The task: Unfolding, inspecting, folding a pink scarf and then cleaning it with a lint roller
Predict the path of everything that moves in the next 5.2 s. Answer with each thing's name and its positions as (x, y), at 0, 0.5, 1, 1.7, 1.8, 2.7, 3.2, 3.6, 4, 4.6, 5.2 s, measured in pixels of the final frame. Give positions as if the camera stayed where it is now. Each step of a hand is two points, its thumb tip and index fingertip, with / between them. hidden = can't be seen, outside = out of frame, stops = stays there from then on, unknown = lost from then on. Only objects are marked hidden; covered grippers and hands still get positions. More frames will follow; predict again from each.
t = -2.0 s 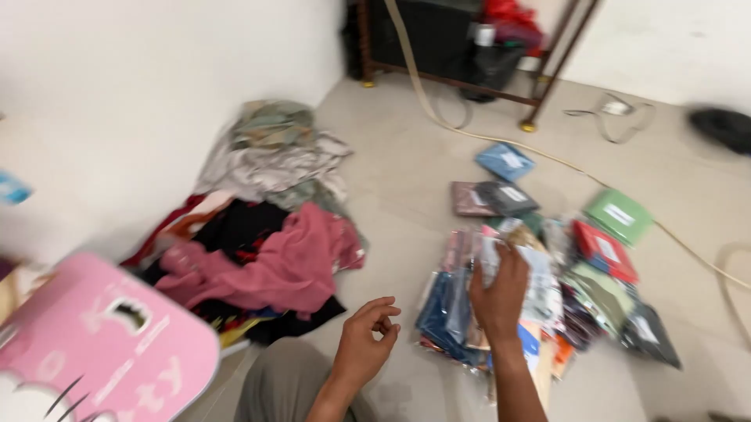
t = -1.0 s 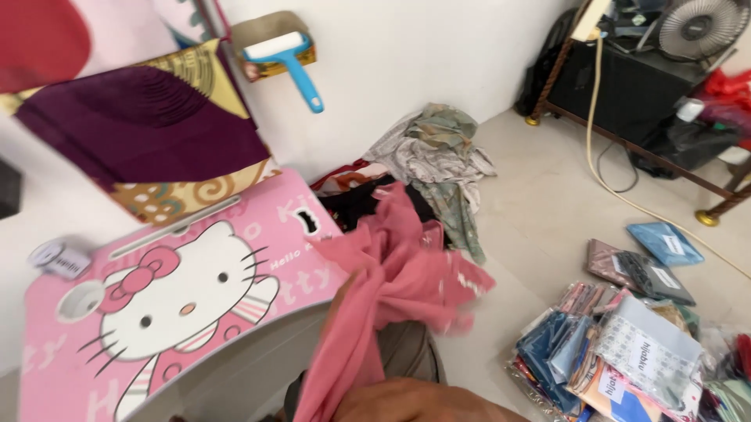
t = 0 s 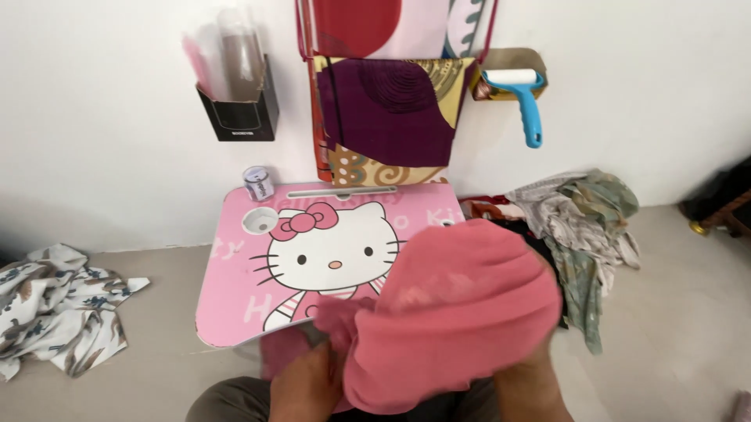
pink embroidered scarf: (446, 311) (354, 293) (363, 298) (352, 289) (348, 291) (359, 302) (361, 312) (388, 306) (387, 311) (372, 301) (357, 318)
left hand: (347, 359)/(328, 376) (294, 306)/(293, 274) (353, 295)/(353, 241) (285, 261)/(295, 237) (292, 261)/(296, 246) (334, 290)/(342, 271) (365, 289)/(365, 285) (368, 293)/(380, 268) (344, 309)/(350, 267) (288, 291)/(301, 285) (361, 307)/(361, 297)
right hand: (451, 318)/(446, 274) (424, 238)/(416, 210) (424, 271)/(416, 265) (429, 272)/(412, 242) (423, 275)/(411, 267) (420, 277)/(423, 270) (392, 305)/(388, 298) (436, 284)/(422, 274) (451, 268)/(438, 265) (473, 258)/(472, 257) (386, 289)/(386, 290)

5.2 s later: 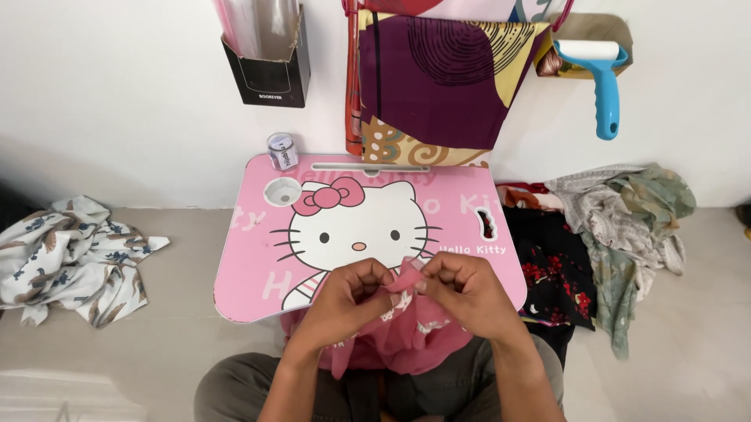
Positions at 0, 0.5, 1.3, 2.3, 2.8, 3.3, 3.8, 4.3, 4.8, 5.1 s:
pink embroidered scarf: (399, 328) (412, 308) (402, 338) (403, 327) (399, 316) (419, 313) (333, 331) (391, 340) (403, 322) (401, 329)
left hand: (392, 303)/(394, 293) (359, 299)/(341, 299) (407, 286)/(416, 280) (383, 315)/(401, 268) (417, 357)/(422, 351) (372, 291)/(374, 271) (405, 351)/(426, 335) (391, 345)/(397, 329) (373, 298)/(383, 278) (372, 278)/(384, 265)
right hand: (420, 287)/(421, 288) (476, 244)/(476, 247) (415, 303)/(417, 263) (445, 326)/(451, 317) (480, 366)/(477, 346) (490, 283)/(484, 278) (410, 354)/(412, 347) (420, 317)/(424, 321) (470, 264)/(467, 273) (459, 277)/(453, 277)

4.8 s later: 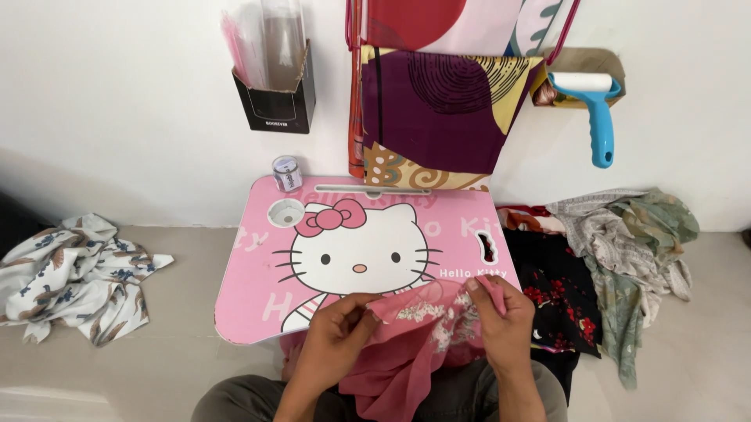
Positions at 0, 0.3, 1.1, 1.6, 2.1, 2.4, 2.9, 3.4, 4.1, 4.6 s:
pink embroidered scarf: (405, 346) (403, 353) (393, 370) (393, 374) (391, 363) (395, 355) (402, 367) (394, 354) (397, 365) (400, 364)
left hand: (375, 321)/(384, 300) (373, 300)/(386, 287) (389, 313)/(395, 307) (380, 312)/(385, 307) (384, 308)/(384, 291) (372, 311)/(398, 296) (414, 315)/(420, 308) (389, 304)/(399, 296) (399, 318)/(393, 278) (403, 315)/(398, 284)
right hand: (472, 286)/(469, 296) (461, 299)/(455, 300) (405, 327)/(407, 321) (418, 329)/(408, 322) (416, 332)/(412, 320) (425, 307)/(423, 297) (411, 308)/(404, 299) (417, 307)/(412, 289) (408, 311)/(407, 305) (411, 307)/(407, 293)

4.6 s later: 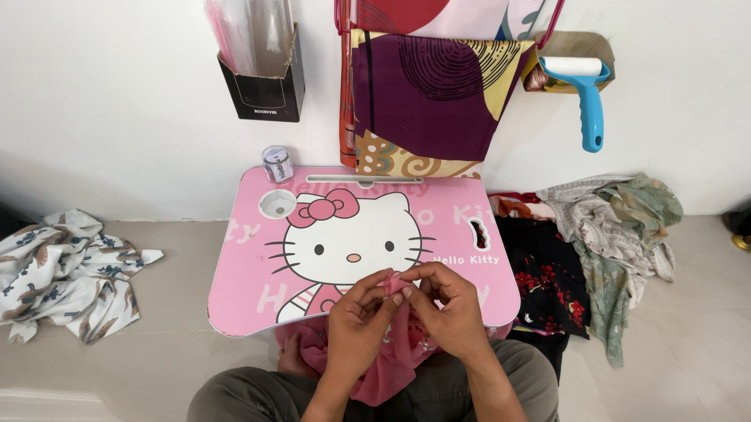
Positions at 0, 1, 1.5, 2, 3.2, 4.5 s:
pink embroidered scarf: (397, 349) (396, 351) (396, 348) (397, 351) (417, 327) (408, 359)
left hand: (399, 301)/(394, 271) (399, 310)/(393, 276) (398, 309)/(392, 278) (396, 311)/(380, 289) (395, 344)/(401, 340) (405, 303)/(408, 295)
right hand: (407, 293)/(402, 279) (400, 300)/(399, 277) (400, 304)/(404, 285) (401, 301)/(403, 297) (462, 253)/(470, 243) (410, 306)/(412, 295)

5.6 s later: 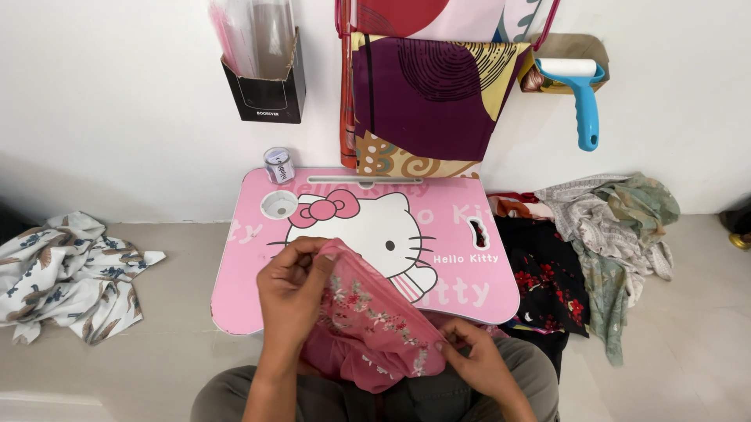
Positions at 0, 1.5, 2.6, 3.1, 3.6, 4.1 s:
pink embroidered scarf: (370, 328) (370, 324) (370, 350) (378, 346) (398, 357) (432, 372)
left hand: (333, 256)/(334, 244) (203, 280)/(201, 269) (370, 316)/(367, 309) (386, 315)/(373, 308) (403, 346)/(384, 348) (401, 379)/(387, 389)
right hand: (439, 345)/(437, 343) (584, 304)/(595, 301) (386, 320)/(388, 302) (393, 316)/(390, 307) (409, 325)/(404, 311) (517, 309)/(531, 301)

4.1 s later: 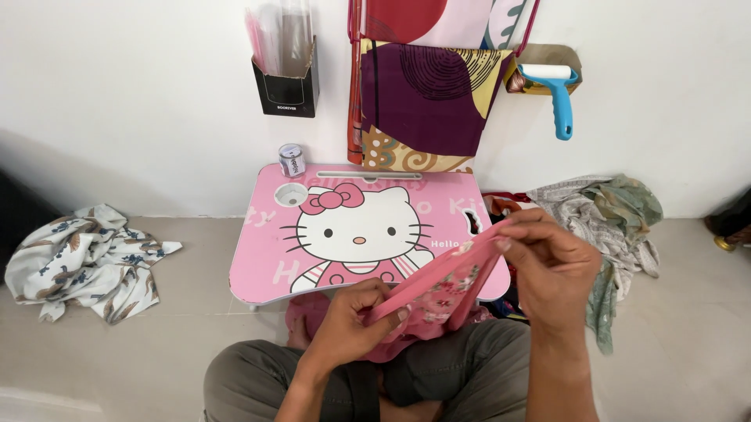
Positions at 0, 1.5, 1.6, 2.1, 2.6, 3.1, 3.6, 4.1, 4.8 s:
pink embroidered scarf: (428, 302) (437, 271) (437, 271) (442, 270) (448, 262) (454, 258) (428, 279) (402, 289) (448, 261)
left hand: (402, 316)/(390, 324) (375, 273)/(372, 273) (373, 272)/(368, 275) (381, 281)/(383, 277) (386, 279)/(377, 276) (386, 257)/(389, 243) (396, 254)/(400, 251) (401, 257)/(403, 250) (437, 229)/(436, 209)
right hand: (498, 246)/(508, 235) (566, 185)/(581, 174) (564, 185)/(590, 166) (571, 170)/(595, 155) (575, 150)/(597, 135) (591, 152)/(608, 149) (501, 227)/(483, 201) (415, 251)/(407, 246) (467, 223)/(461, 206)

